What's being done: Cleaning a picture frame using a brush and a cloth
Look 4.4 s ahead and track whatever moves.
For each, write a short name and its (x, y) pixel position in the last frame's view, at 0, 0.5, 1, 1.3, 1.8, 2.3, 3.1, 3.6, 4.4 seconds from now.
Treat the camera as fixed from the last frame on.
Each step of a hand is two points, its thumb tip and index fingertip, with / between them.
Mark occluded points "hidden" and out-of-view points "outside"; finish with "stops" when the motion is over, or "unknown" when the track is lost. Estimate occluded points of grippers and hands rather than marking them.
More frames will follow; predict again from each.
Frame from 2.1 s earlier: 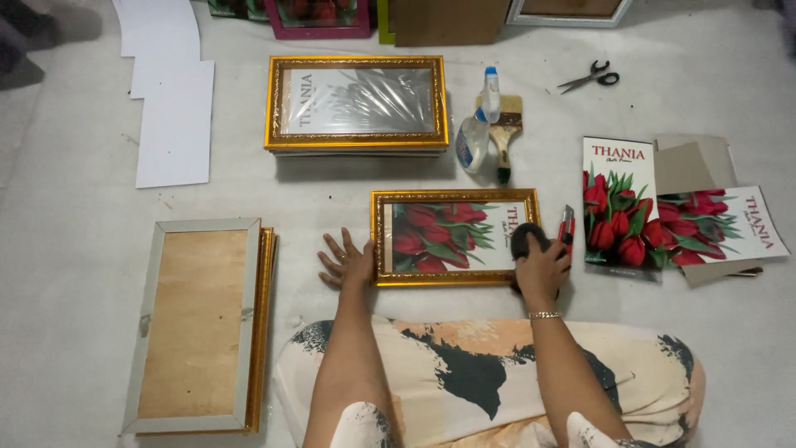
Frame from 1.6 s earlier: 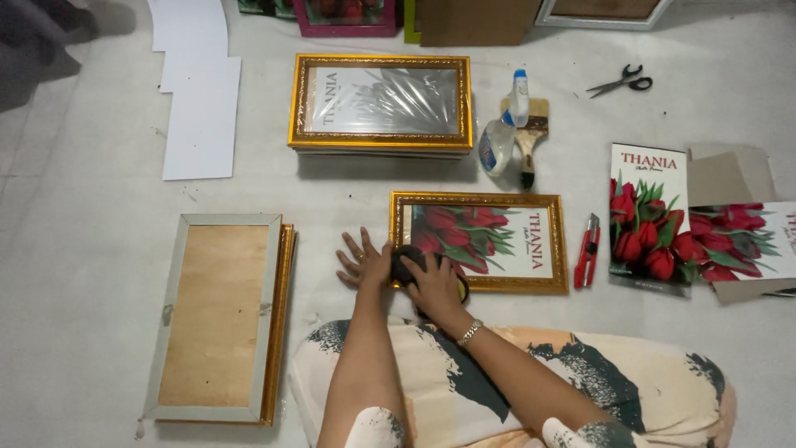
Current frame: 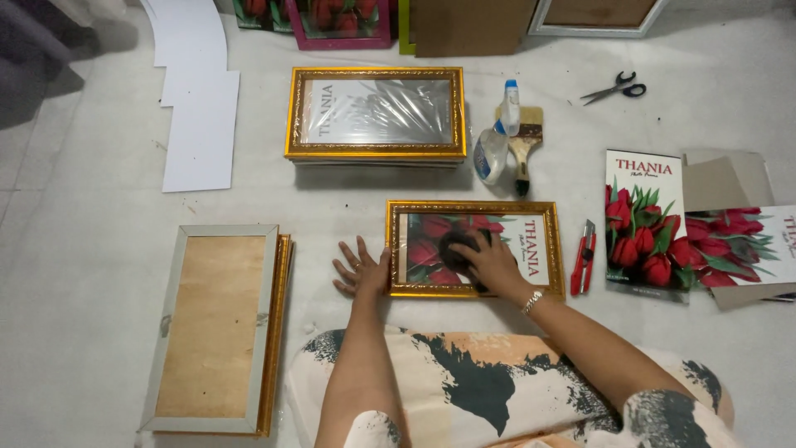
dark cleaning cloth: (463, 254) (476, 270) (500, 214) (510, 272) (518, 227) (535, 217) (532, 224) (497, 272) (466, 245)
right hand: (472, 266)/(454, 245) (486, 288)/(466, 267) (503, 228)/(492, 200) (522, 286)/(504, 265) (525, 239)/(514, 216) (541, 229)/(536, 206) (540, 236)/(532, 215) (512, 284)/(493, 267) (476, 256)/(460, 239)

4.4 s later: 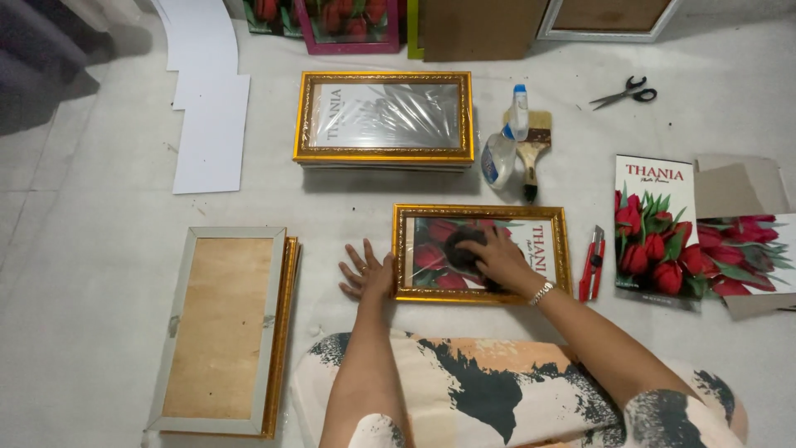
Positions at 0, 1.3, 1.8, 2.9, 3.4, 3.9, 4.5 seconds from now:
dark cleaning cloth: (470, 251) (419, 278) (415, 231) (449, 290) (464, 227) (495, 236) (512, 263)
right hand: (480, 262)/(464, 245) (432, 289)/(413, 273) (422, 248)/(407, 226) (464, 299)/(441, 283) (470, 240)/(457, 216) (505, 243)/(489, 222) (521, 270)/(505, 250)

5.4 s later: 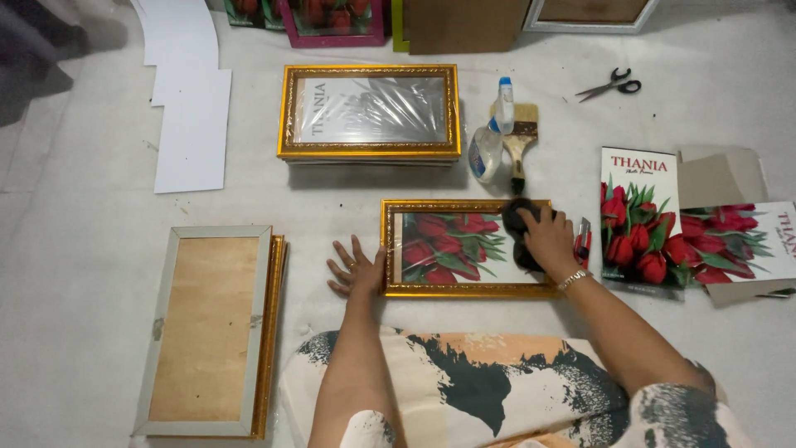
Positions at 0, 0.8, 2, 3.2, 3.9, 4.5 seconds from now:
dark cleaning cloth: (522, 227) (530, 222) (490, 270) (450, 215) (426, 212) (412, 235)
right hand: (528, 234)/(521, 210) (538, 224)/(534, 201) (501, 283)/(480, 264) (454, 226)/(439, 201) (432, 224)/(417, 202) (424, 244)/(406, 227)

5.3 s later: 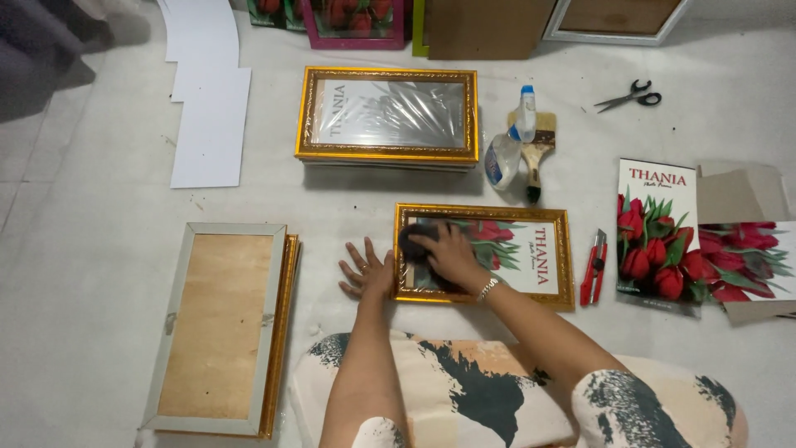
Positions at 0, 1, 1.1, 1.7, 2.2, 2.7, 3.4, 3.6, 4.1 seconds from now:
dark cleaning cloth: (422, 248) (455, 226) (447, 253) (487, 221) (506, 251) (518, 281) (537, 258) (542, 292) (542, 235)
right hand: (431, 256)/(415, 237) (458, 241)/(446, 215) (455, 266)/(438, 246) (491, 232)/(483, 206) (517, 262)/(501, 242) (525, 291)/(506, 269) (540, 262)/(536, 235) (548, 295)/(545, 267) (542, 239)/(542, 212)

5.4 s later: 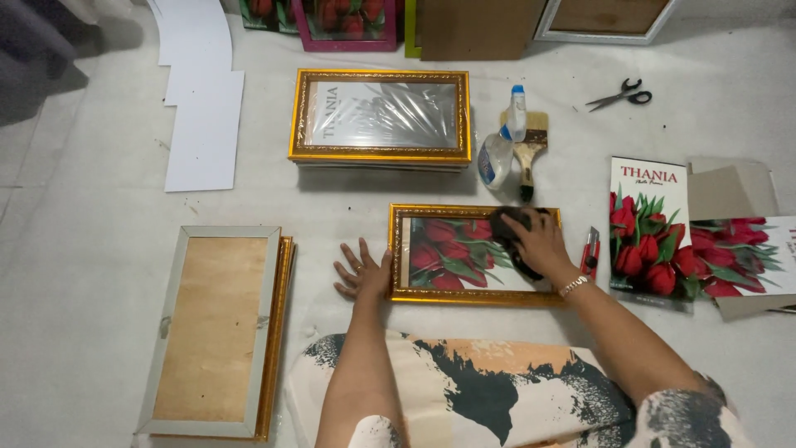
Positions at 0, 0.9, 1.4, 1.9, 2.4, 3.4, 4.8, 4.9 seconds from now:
dark cleaning cloth: (511, 234) (465, 234) (438, 240) (416, 292) (410, 233) (424, 286) (485, 278) (500, 279)
right hand: (519, 242)/(503, 216) (467, 242)/(454, 214) (446, 244)/(429, 225) (421, 300)/(401, 279) (413, 237)/(402, 211) (429, 297)/(412, 279) (493, 288)/(474, 269) (506, 283)/(489, 266)

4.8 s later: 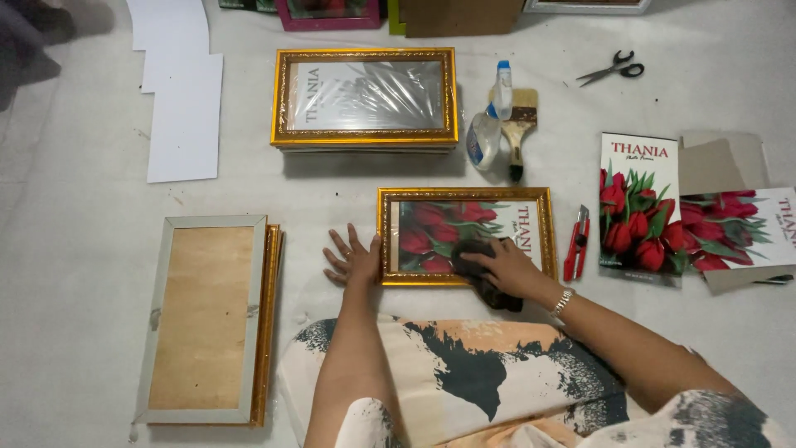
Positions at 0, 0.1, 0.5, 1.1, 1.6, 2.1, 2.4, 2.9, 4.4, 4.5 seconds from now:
dark cleaning cloth: (478, 265) (492, 265) (505, 209) (523, 204) (523, 267) (469, 252) (483, 220) (428, 261) (403, 269) (401, 244)
right hand: (485, 275)/(466, 256) (498, 269)/(481, 252) (509, 217)/(501, 189) (529, 211)/(525, 186) (533, 270)/(513, 246) (477, 265)/(456, 243) (489, 225)/(471, 201) (436, 269)/(412, 252) (409, 275)/(390, 251) (408, 250)/(389, 223)

